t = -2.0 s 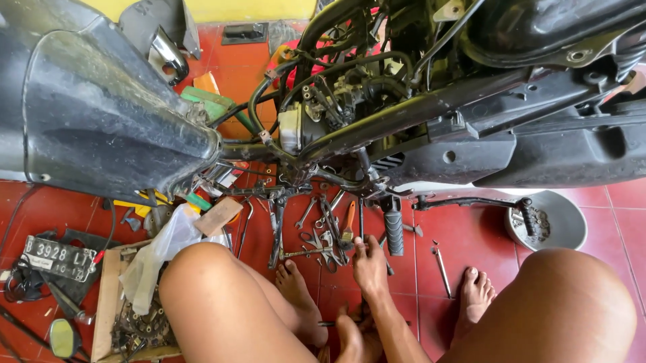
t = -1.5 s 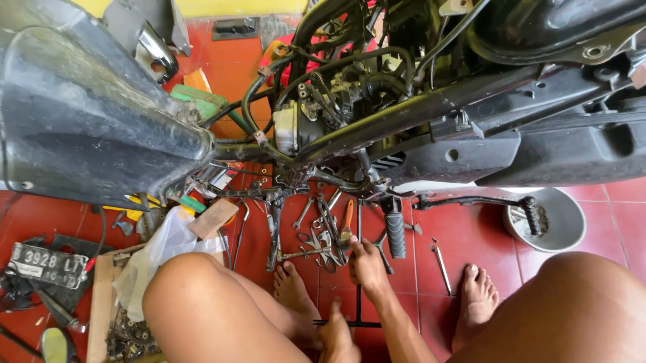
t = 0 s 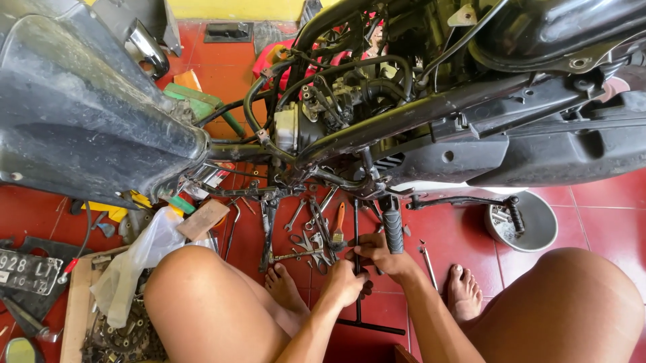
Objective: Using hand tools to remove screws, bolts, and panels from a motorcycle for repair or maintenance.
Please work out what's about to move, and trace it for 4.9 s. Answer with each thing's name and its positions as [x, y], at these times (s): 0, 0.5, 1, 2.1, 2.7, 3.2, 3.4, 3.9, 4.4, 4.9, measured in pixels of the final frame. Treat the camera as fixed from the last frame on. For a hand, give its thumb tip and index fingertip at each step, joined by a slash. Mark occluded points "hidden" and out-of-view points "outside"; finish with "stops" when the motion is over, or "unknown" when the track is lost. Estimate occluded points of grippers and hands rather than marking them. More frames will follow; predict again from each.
right hand: [354, 250]/[349, 254] [355, 248]/[352, 252] [351, 247]/[351, 255] [352, 245]/[354, 253] [346, 244]/[354, 250] [349, 242]/[352, 247] [340, 240]/[362, 243] [338, 239]/[359, 240] [339, 236]/[362, 229] [341, 236]/[361, 235]

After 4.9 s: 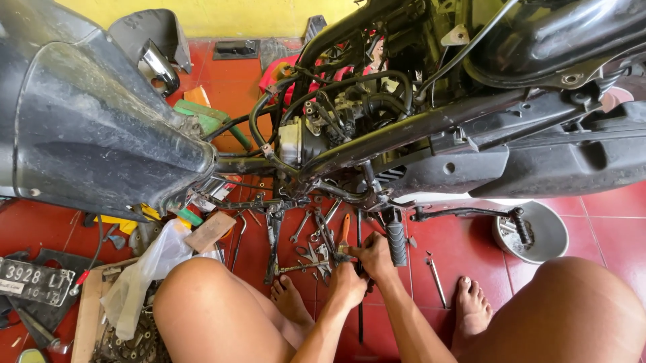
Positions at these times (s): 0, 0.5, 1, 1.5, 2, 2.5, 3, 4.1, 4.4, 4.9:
black T-handle socket wrench: [360, 281] [366, 280] [372, 276] [380, 305] [391, 304] [390, 300] [399, 301] stops
left hand: [367, 278]/[365, 281] [353, 251]/[349, 242] [352, 210]/[354, 204] [357, 212]/[361, 209] [357, 266]/[364, 270] [360, 280]/[360, 278] [367, 249]/[372, 248] [357, 199]/[358, 203] [353, 200]/[355, 206] [355, 206]/[359, 208]
right hand: [344, 248]/[365, 248] [354, 234]/[351, 233] [360, 242]/[356, 237] [370, 267]/[365, 270] [389, 277]/[381, 278] [385, 276]/[389, 280] [397, 270]/[406, 273] [462, 203]/[461, 151] stops

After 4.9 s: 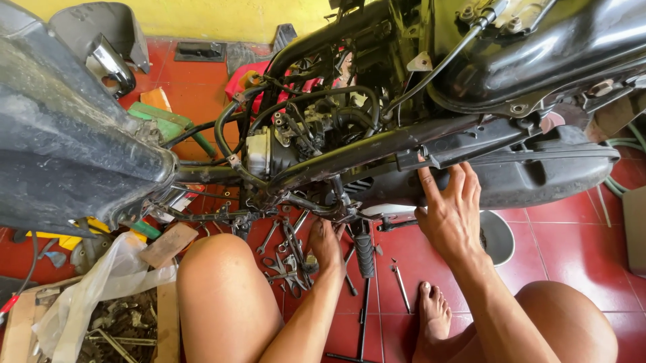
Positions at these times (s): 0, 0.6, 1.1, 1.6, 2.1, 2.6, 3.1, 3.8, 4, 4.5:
left hand: [323, 213]/[327, 215] [318, 216]/[328, 216] [316, 209]/[328, 215] [320, 217]/[328, 215] [329, 222]/[320, 214] [333, 220]/[319, 213] [334, 221]/[326, 215] [327, 210]/[329, 213] [331, 226]/[339, 221] [332, 221]/[333, 216]
right hand: [424, 213]/[421, 160] [421, 216]/[428, 163] [422, 206]/[445, 167] [424, 208]/[450, 167] [421, 210]/[440, 165] [427, 210]/[437, 166] [444, 205]/[474, 169] [434, 192]/[451, 185] [442, 191]/[453, 185] [438, 198]/[459, 174]

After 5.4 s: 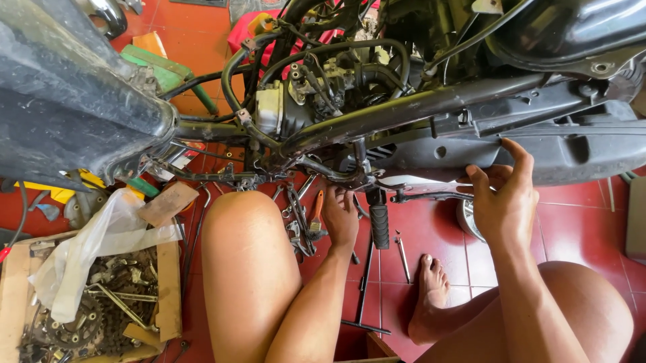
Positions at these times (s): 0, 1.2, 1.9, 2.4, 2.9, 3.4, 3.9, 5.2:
black T-handle socket wrench: [364, 274] [364, 274] [368, 276] [375, 272] [360, 269] [354, 264] [346, 262] [351, 267]
left hand: [350, 193]/[347, 187] [355, 192]/[356, 191] [349, 193]/[355, 187] [345, 192]/[351, 184] [348, 190]/[340, 184] [345, 189]/[336, 183] [344, 189]/[335, 183] [283, 268]/[288, 263]
right hand: [475, 170]/[500, 145] [382, 264]/[384, 267] [372, 261]/[378, 269] [375, 262]/[375, 262] [355, 256]/[345, 254] [353, 246]/[337, 242] [346, 243]/[333, 243] [346, 237]/[337, 247]

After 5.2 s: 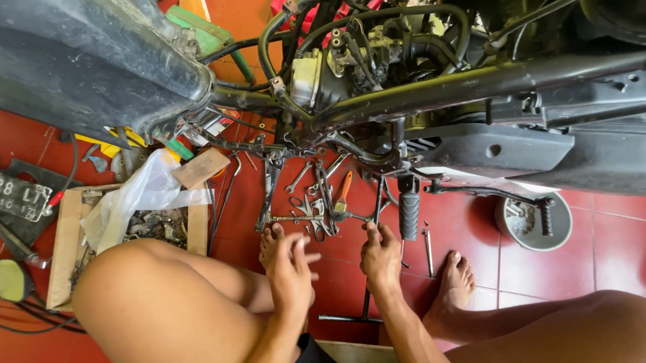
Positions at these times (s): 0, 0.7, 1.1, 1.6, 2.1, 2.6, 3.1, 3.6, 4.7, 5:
left hand: [303, 244]/[308, 240] [377, 311]/[358, 316] [379, 299]/[363, 305] [380, 282]/[367, 291] [392, 335]/[363, 288] [363, 284]/[366, 275] [372, 257]/[366, 247] [384, 251]/[386, 252] [383, 246]/[385, 254] [387, 244]/[391, 252]
right hand: [371, 221]/[360, 229] [373, 221]/[362, 232] [371, 230]/[365, 233] [371, 234]/[363, 231] [372, 232]/[370, 232] [368, 231]/[365, 231] [371, 232]/[371, 229] [377, 309]/[371, 299] [375, 312]/[409, 290] [387, 292]/[373, 300]

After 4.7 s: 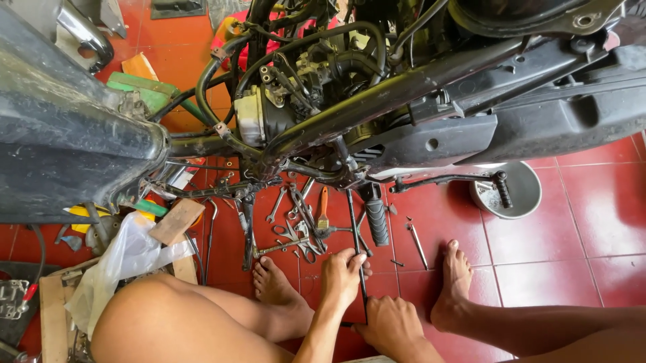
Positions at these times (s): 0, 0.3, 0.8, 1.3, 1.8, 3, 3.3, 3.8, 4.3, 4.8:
left hand: [365, 257]/[368, 264] [367, 254]/[373, 261] [364, 250]/[370, 259] [359, 250]/[368, 256] [359, 249]/[368, 251] [365, 252]/[371, 256] [367, 252]/[365, 250] [367, 263]/[358, 258] [360, 262]/[366, 259] [362, 261]/[373, 257]
right hand: [375, 322]/[402, 292] [377, 301]/[367, 312] [364, 297]/[363, 312] [364, 318]/[379, 315] [359, 296]/[361, 307] [361, 300]/[358, 309] [362, 299]/[362, 305] [370, 294]/[366, 299] [359, 304]/[349, 304] [360, 309]/[369, 312]

